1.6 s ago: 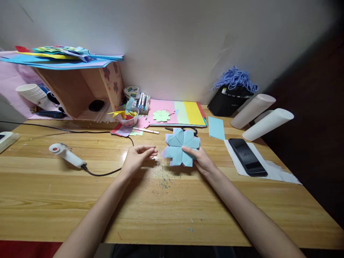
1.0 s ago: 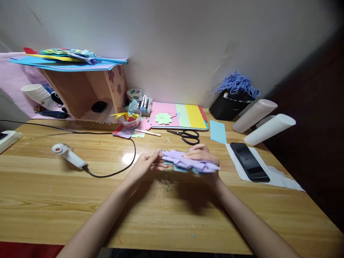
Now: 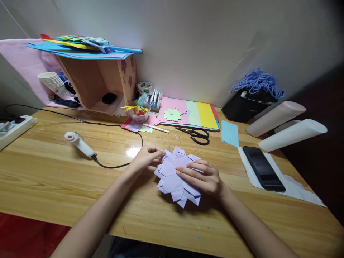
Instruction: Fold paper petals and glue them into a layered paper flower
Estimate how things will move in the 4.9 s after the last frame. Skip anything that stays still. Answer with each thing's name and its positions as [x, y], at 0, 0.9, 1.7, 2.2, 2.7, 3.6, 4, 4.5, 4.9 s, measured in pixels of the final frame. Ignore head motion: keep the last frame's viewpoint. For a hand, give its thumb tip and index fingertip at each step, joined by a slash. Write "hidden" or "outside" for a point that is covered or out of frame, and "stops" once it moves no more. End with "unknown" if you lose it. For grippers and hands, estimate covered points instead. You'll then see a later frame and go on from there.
blue and purple layered paper flower: [179, 176] [178, 176] [182, 167] [183, 161] [184, 158] [186, 156] [191, 151] [194, 148] [198, 144]
left hand: [167, 152]/[165, 157] [163, 148]/[162, 157] [116, 123]/[120, 131] [137, 101]/[137, 102] unknown
right hand: [188, 176]/[177, 175] [186, 176]/[177, 175] [189, 167]/[182, 163] [188, 163]/[183, 158] [187, 161]/[185, 156] [189, 159]/[186, 154] [194, 153]/[191, 149] [195, 151]/[194, 145] [197, 147]/[198, 141]

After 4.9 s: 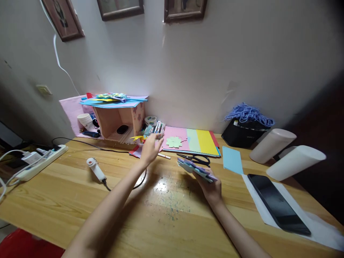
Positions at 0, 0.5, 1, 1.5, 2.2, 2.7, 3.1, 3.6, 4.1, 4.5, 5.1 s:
blue and purple layered paper flower: [196, 171] [193, 170] [189, 173] [185, 178] [180, 171] [178, 174] [153, 172] [36, 163] [70, 168] [102, 167] [104, 168]
white hot glue gun: [96, 168] [96, 168] [96, 168] [96, 168] [96, 168] [96, 168] [96, 168] [96, 168] [109, 162] [118, 167] [120, 168]
left hand: [162, 140]/[162, 135] [191, 170]/[188, 171] [189, 172]/[185, 173] [182, 174]/[181, 177] [177, 177]/[178, 177] [172, 172]/[176, 174] [147, 174]/[151, 174] [29, 173]/[34, 173] [62, 172]/[67, 173] [94, 170]/[98, 170] [96, 170]/[100, 171]
right hand: [195, 173]/[195, 168] [196, 170]/[194, 166] [194, 172]/[190, 170] [193, 175]/[190, 174] [193, 174]/[189, 174] [189, 176]/[187, 179] [165, 173]/[164, 175] [102, 180]/[109, 167] [107, 173]/[108, 171] [115, 176]/[118, 174] [116, 177]/[119, 174]

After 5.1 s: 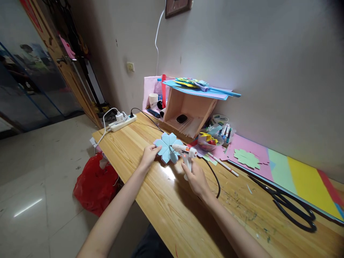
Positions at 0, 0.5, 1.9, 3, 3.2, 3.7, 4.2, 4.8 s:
blue and purple layered paper flower: [169, 147] [168, 147] [168, 147] [167, 147] [164, 145] [167, 123] [216, 144] [225, 160]
white hot glue gun: [187, 156] [187, 157] [189, 156] [187, 155] [185, 155] [173, 149] [162, 145] [162, 145]
left hand: [164, 146]/[163, 147] [163, 146]/[162, 149] [163, 146]/[163, 147] [162, 146]/[162, 147] [160, 144]/[159, 146] [157, 128]/[156, 123] [210, 143]/[207, 141] [217, 160]/[218, 159]
right hand: [183, 162]/[181, 159] [183, 165]/[181, 162] [185, 163]/[183, 166] [184, 164]/[184, 168] [183, 164]/[182, 167] [158, 147]/[157, 146] [231, 179]/[227, 173] [247, 155]/[262, 152]

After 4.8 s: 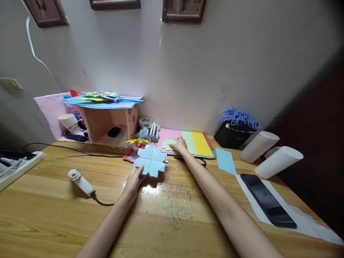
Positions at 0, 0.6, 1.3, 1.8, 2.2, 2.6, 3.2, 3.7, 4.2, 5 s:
blue and purple layered paper flower: [150, 161] [152, 163] [159, 172] [160, 173] [160, 172] [160, 172] [160, 172] [161, 171] [164, 174] [163, 176]
light green paper flower: [170, 144] [181, 143] [162, 171] [164, 170] [163, 170] [163, 171] [162, 171] [162, 171] [166, 175] [164, 178]
left hand: [145, 164]/[146, 163] [147, 166]/[147, 165] [149, 169]/[152, 168] [150, 169]/[154, 168] [151, 168]/[155, 168] [152, 168]/[158, 171] [158, 173]/[157, 168] [156, 173]/[157, 169] [160, 176]/[160, 171] [163, 180]/[161, 173]
right hand: [170, 145]/[177, 139] [187, 147]/[189, 149] [171, 169]/[173, 171] [172, 168]/[174, 171] [172, 168]/[174, 171] [172, 168]/[174, 172] [173, 170]/[174, 173] [180, 155]/[183, 155] [169, 173]/[168, 169] [166, 179]/[165, 170]

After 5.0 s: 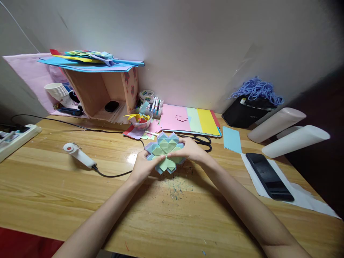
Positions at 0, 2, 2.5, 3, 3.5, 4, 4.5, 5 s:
light green paper flower: [166, 154] [161, 148] [162, 149] [163, 153] [165, 152] [167, 154] [166, 153] [163, 153]
left hand: [166, 156]/[163, 150] [158, 149]/[157, 147] [158, 150]/[157, 146] [162, 153]/[161, 149] stops

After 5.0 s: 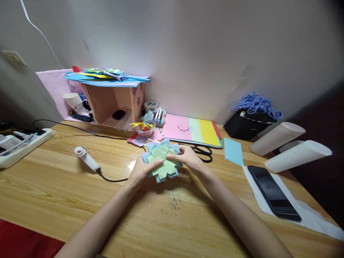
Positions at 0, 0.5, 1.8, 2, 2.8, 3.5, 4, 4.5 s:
blue and purple layered paper flower: [162, 161] [160, 160] [49, 167] [65, 164] [83, 163] stops
light green paper flower: [163, 161] [161, 161] [49, 162] [66, 161] [85, 162] stops
white hot glue gun: [87, 158] [87, 158] [90, 154] [103, 147] [101, 161] stops
left hand: [163, 161]/[162, 155] [162, 161]/[160, 156] [36, 175]/[47, 174] [53, 171]/[61, 170] [70, 169]/[76, 164] stops
right hand: [167, 157]/[168, 154] [165, 161]/[165, 156] [94, 165]/[94, 166] [101, 161]/[102, 161] [99, 172]/[103, 180] [104, 170]/[109, 180] [104, 173]/[109, 182] [100, 173]/[104, 178]

